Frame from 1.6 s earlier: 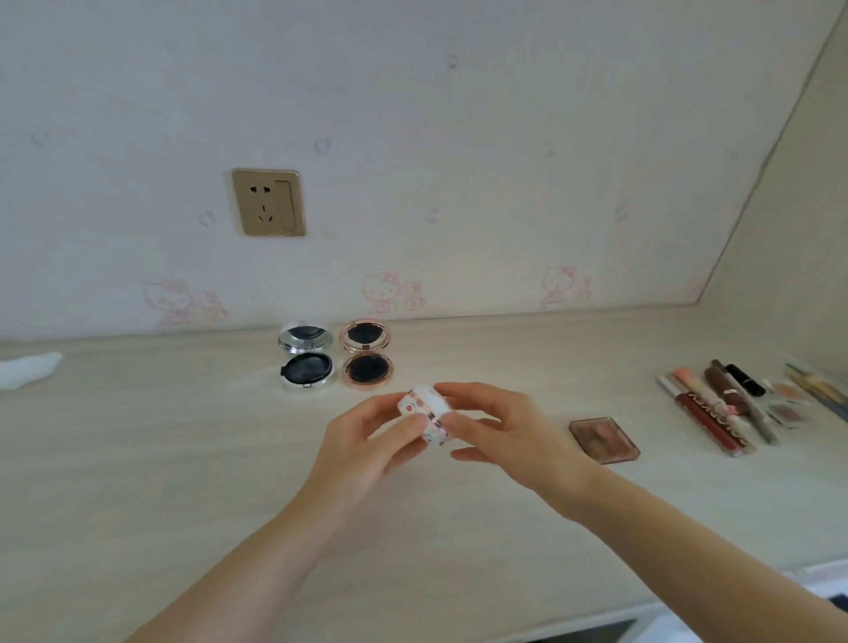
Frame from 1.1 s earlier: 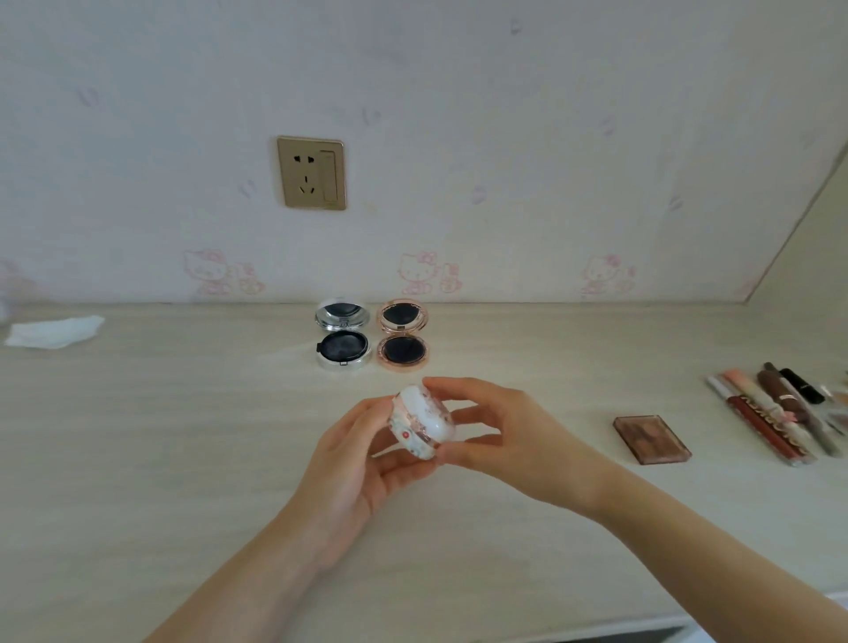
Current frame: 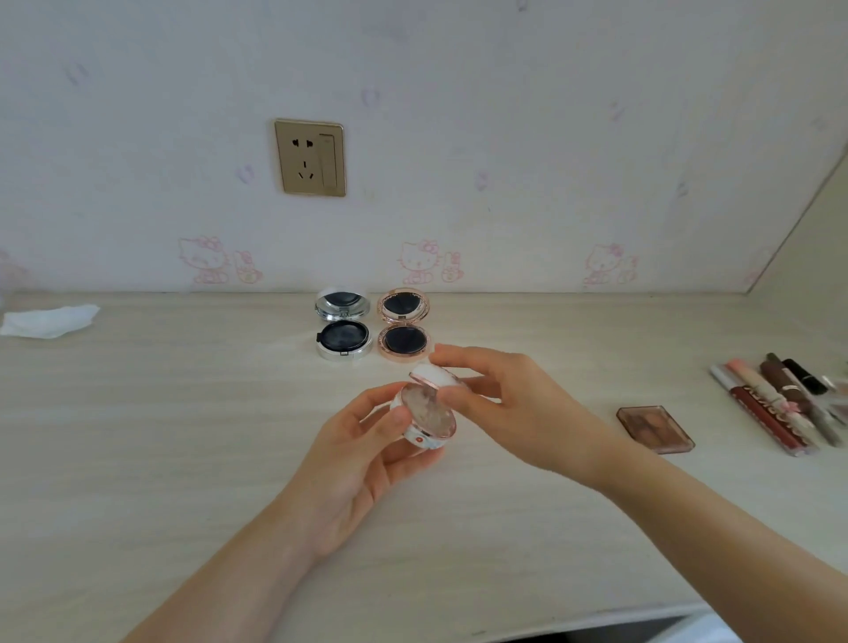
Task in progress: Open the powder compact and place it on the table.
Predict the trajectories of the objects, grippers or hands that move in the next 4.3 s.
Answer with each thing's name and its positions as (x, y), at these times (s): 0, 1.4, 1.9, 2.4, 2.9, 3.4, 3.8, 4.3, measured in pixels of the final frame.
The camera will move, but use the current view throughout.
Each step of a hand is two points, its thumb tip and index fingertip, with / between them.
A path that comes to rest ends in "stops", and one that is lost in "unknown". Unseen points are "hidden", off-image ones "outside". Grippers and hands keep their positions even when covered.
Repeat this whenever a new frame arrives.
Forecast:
small white and pink round powder compact: (427, 411) (447, 429) (446, 432) (446, 431) (471, 392) (475, 348) (465, 330) (459, 327)
left hand: (417, 403)/(422, 389) (450, 460)/(441, 428) (447, 459)/(441, 427) (442, 453)/(440, 417) (469, 404)/(461, 393) (480, 402)/(477, 355) (477, 381)/(468, 335) (472, 378)/(463, 331)
right hand: (435, 391)/(414, 364) (440, 371)/(424, 372) (461, 371)/(455, 352) (447, 460)/(467, 382) (469, 409)/(487, 353) (477, 363)/(487, 342) (471, 348)/(473, 331) (467, 347)/(474, 321)

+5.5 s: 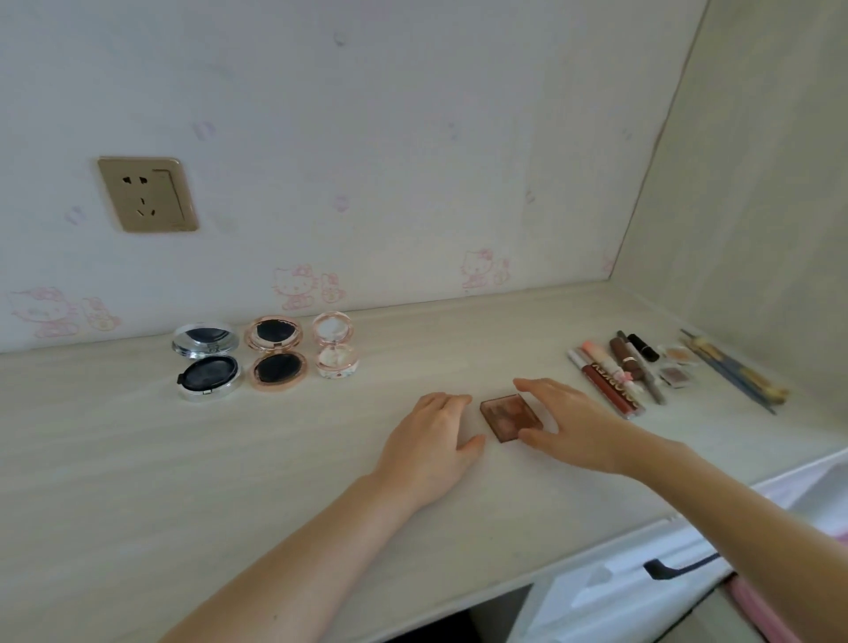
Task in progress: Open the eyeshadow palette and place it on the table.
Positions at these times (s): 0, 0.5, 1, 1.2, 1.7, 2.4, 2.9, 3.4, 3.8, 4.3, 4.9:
brown four-shade eyeshadow palette: (510, 418) (505, 412) (444, 394) (398, 397) (282, 423) (226, 448) (240, 433) (241, 458) (219, 478) (214, 478) (221, 448)
left hand: (482, 428)/(469, 385) (506, 429)/(483, 383) (421, 384)/(414, 367) (376, 386)/(380, 380) (254, 395)/(301, 412) (188, 424)/(245, 429) (188, 437)/(218, 413) (199, 493)/(189, 452) (171, 527)/(172, 504) (169, 524)/(177, 506) (177, 479)/(187, 454)
right hand: (516, 429)/(513, 375) (517, 425)/(506, 378) (449, 412)/(449, 350) (404, 422)/(400, 359) (277, 459)/(266, 381) (217, 475)/(211, 395) (281, 408)/(244, 381) (271, 416)/(238, 408) (236, 432)/(203, 429) (230, 436)/(198, 422) (233, 409)/(207, 394)

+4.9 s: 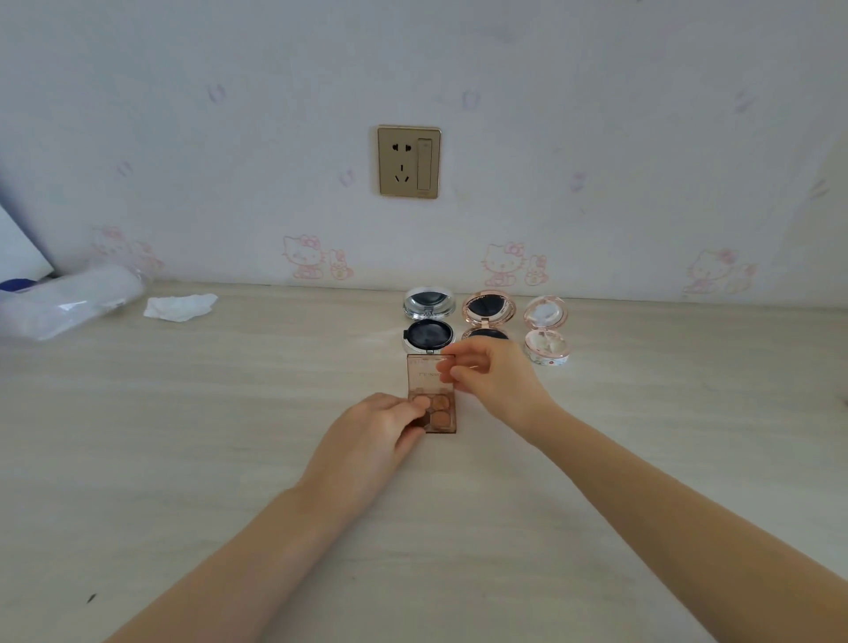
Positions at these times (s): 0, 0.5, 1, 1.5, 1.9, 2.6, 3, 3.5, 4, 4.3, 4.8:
brown four-shade eyeshadow palette: (432, 404) (430, 385) (429, 385) (425, 367) (422, 382) stops
left hand: (419, 426)/(426, 406) (414, 407)/(421, 396) (409, 413)/(417, 398) (450, 426)/(459, 408) (618, 435)/(628, 409) outside outside outside outside outside outside
right hand: (461, 373)/(442, 355) (457, 351)/(442, 340) (455, 349)/(446, 335) (537, 381)/(528, 357) (714, 439)/(696, 399) outside outside outside outside outside outside

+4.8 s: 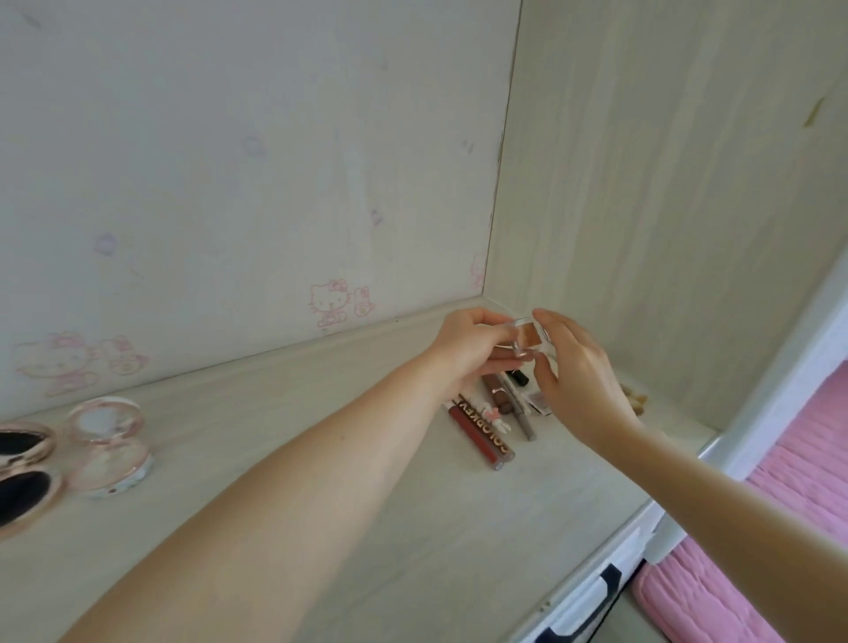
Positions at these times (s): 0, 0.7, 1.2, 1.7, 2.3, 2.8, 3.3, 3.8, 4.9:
orange single eyeshadow in clear case: (529, 335) (364, 449) (133, 595) outside outside outside outside outside outside
left hand: (520, 335)/(516, 328) (345, 446)/(366, 443) (73, 632)/(154, 563) outside/(21, 622) outside outside outside outside outside
right hand: (544, 356)/(538, 313) (347, 476)/(348, 423) outside/(108, 552) outside outside outside (79, 587)/(62, 600) outside (6, 640)/outside

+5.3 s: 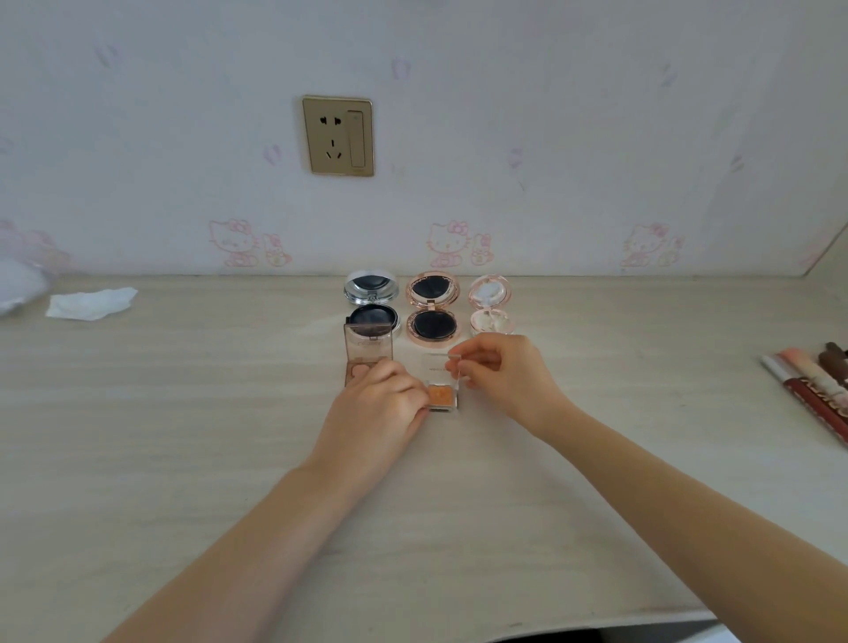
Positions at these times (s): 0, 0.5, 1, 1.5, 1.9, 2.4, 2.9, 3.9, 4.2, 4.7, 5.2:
mauve glitter eyeshadow in clear case: outside outside outside outside outside outside outside (802, 406) (697, 411) (540, 432) (502, 435)
left hand: (427, 408)/(426, 409) (421, 398)/(424, 390) (432, 401)/(441, 391) (630, 398)/(637, 390) (831, 416)/(833, 408) outside outside (791, 384)/(807, 399) (689, 393)/(699, 403) (534, 415)/(549, 421) (489, 412)/(516, 420)
right hand: (462, 366)/(450, 358) (457, 352)/(447, 342) (500, 353)/(486, 337) (710, 396)/(692, 371) outside outside outside (800, 426)/(788, 371) (689, 428)/(684, 379) (560, 430)/(541, 409) (542, 399)/(520, 395)

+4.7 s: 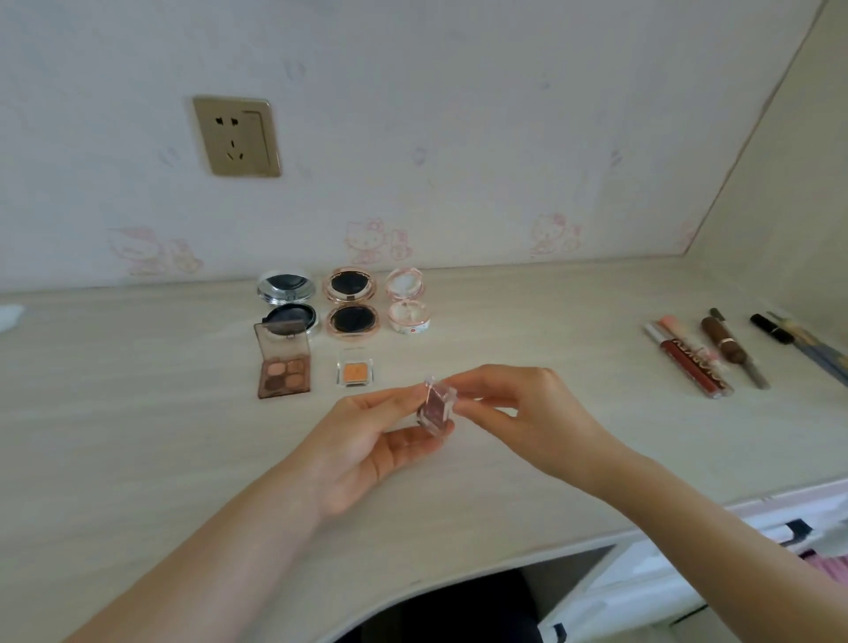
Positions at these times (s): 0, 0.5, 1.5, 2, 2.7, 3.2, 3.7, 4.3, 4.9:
mauve glitter eyeshadow in clear case: (436, 407) (404, 413) (418, 437) (421, 437) (422, 435) (424, 390) (421, 367) (426, 368) (415, 367)
left hand: (428, 391)/(448, 397) (386, 393)/(416, 398) (405, 461)/(400, 447) (407, 460)/(409, 450) (411, 454)/(411, 442) (413, 400)/(410, 394) (410, 379)/(402, 378) (428, 388)/(423, 386) (594, 382)/(589, 384)
right hand: (455, 403)/(438, 386) (441, 377)/(420, 375) (434, 401)/(416, 406) (438, 396)/(427, 398) (435, 452)/(435, 433) (446, 398)/(437, 387) (441, 370)/(435, 363) (467, 376)/(460, 354) (662, 397)/(649, 378)

